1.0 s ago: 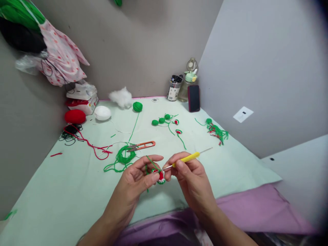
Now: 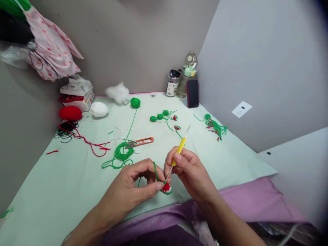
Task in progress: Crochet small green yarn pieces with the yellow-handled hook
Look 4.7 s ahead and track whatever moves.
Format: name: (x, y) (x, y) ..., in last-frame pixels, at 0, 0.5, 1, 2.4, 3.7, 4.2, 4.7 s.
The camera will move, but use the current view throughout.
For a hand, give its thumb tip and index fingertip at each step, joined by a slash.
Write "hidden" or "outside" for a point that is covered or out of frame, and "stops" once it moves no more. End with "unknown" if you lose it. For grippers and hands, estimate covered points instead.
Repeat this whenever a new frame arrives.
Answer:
yellow-handled crochet hook: (179, 152) (176, 153) (176, 152) (194, 150) (206, 179) (201, 200) (198, 181)
small crocheted watermelon slice: (166, 187) (168, 191) (167, 189) (165, 177) (161, 174) (159, 173) (160, 170)
left hand: (165, 183)/(162, 185) (166, 186)/(160, 189) (164, 185)/(159, 185) (167, 174)/(162, 165) (162, 167)/(157, 168) (160, 165)/(155, 164) (162, 165)/(157, 146)
right hand: (175, 153)/(169, 165) (170, 153)/(171, 167) (171, 153)/(172, 165) (178, 151)/(176, 159) (173, 173)/(174, 171) (168, 179)/(164, 176) (169, 169)/(162, 168)

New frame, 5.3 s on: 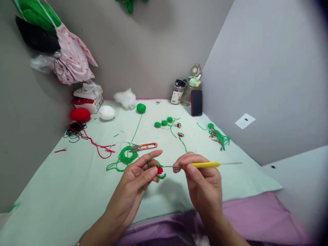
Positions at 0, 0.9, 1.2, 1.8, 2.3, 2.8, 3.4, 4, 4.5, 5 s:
yellow-handled crochet hook: (203, 165) (194, 163) (190, 193) (193, 167) (195, 160) (194, 189) (197, 159) (178, 202) (195, 158) (204, 170)
small crocheted watermelon slice: (161, 172) (160, 173) (161, 173) (161, 172) (157, 175) (164, 176) (158, 179) (159, 179) stops
left hand: (160, 164)/(159, 151) (162, 164)/(158, 150) (162, 162)/(163, 152) (165, 165)/(163, 154) (160, 163)/(158, 154) (166, 165)/(164, 152) (161, 168)/(162, 163) (165, 164)/(162, 152) (164, 166)/(163, 156) (166, 168)/(164, 154)
right hand: (187, 164)/(180, 165) (178, 164)/(171, 167) (171, 173)/(161, 168) (172, 165)/(165, 165) (181, 159)/(174, 163) (169, 171)/(162, 166) (185, 159)/(180, 163) (166, 178)/(155, 172) (185, 158)/(180, 164) (181, 166)/(177, 166)

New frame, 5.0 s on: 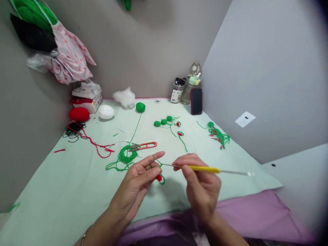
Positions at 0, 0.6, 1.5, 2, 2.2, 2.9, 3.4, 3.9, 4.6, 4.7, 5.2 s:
yellow-handled crochet hook: (203, 169) (195, 163) (198, 159) (201, 110) (172, 124) (157, 141) (163, 133) (167, 129) (160, 138) (158, 138) (157, 139)
small crocheted watermelon slice: (160, 178) (163, 178) (156, 178) (149, 158) (151, 154) (148, 150) (146, 147) (148, 146) stops
left hand: (165, 167)/(164, 153) (166, 169)/(162, 152) (162, 163)/(161, 152) (160, 146)/(153, 146) (160, 143)/(157, 143) (152, 146)/(151, 150) (148, 139)/(151, 146) (151, 146)/(147, 145) (144, 138)/(145, 142) (148, 142)/(145, 143) (145, 141)/(144, 144)
right hand: (181, 165)/(176, 165) (180, 162)/(174, 164) (186, 159)/(180, 163) (188, 110)/(182, 111) (167, 126)/(161, 126) (148, 145)/(154, 151) (153, 136)/(157, 144) (157, 130)/(158, 139) (150, 140)/(152, 144) (150, 141)/(152, 145) (150, 141)/(151, 147)

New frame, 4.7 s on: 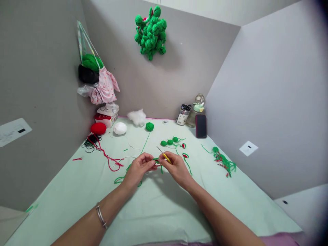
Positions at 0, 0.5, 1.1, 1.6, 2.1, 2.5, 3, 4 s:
left hand: (157, 160)/(153, 160) (155, 159)/(152, 161) (151, 164)/(155, 168) (154, 166)/(157, 170) (154, 168)/(155, 170) (157, 162)/(152, 163) (156, 161)/(151, 161) (159, 165)/(152, 165)
right hand: (158, 159)/(160, 163) (159, 159)/(159, 165) (156, 164)/(157, 167) (160, 165)/(158, 167) (157, 166)/(158, 168) (159, 162)/(160, 163) (160, 163)/(158, 163) (155, 166)/(157, 162)

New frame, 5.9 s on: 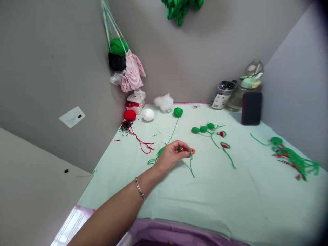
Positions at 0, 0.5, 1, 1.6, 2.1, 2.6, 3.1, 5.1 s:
yellow-handled crochet hook: hidden hidden (291, 97) (201, 141) (202, 139) (199, 139) stops
left hand: (194, 153)/(189, 150) (192, 153)/(184, 143) (186, 143)/(184, 144) (187, 140)/(181, 145) (190, 143)/(182, 144) (191, 146)/(185, 143) (191, 144)/(185, 145) (189, 147)/(185, 148)

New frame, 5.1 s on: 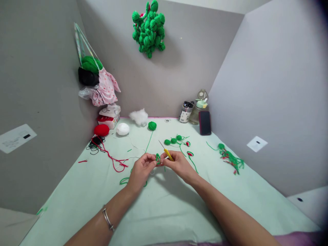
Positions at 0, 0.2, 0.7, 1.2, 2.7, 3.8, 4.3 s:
yellow-handled crochet hook: (168, 154) (167, 155) (166, 153) (167, 154) (176, 147) (143, 139) (143, 139)
small crocheted watermelon slice: (158, 159) (158, 158) (159, 158) (158, 161) (190, 151) stops
left hand: (159, 160)/(156, 162) (159, 160)/(156, 162) (159, 159)/(158, 161) (157, 157)/(155, 160) (144, 154)/(144, 147) (156, 175)/(165, 169) unknown
right hand: (159, 160)/(161, 163) (158, 163)/(161, 163) (160, 158)/(164, 164) (160, 159)/(160, 161) (171, 147)/(170, 155) (121, 153)/(124, 156) (122, 158)/(122, 160)

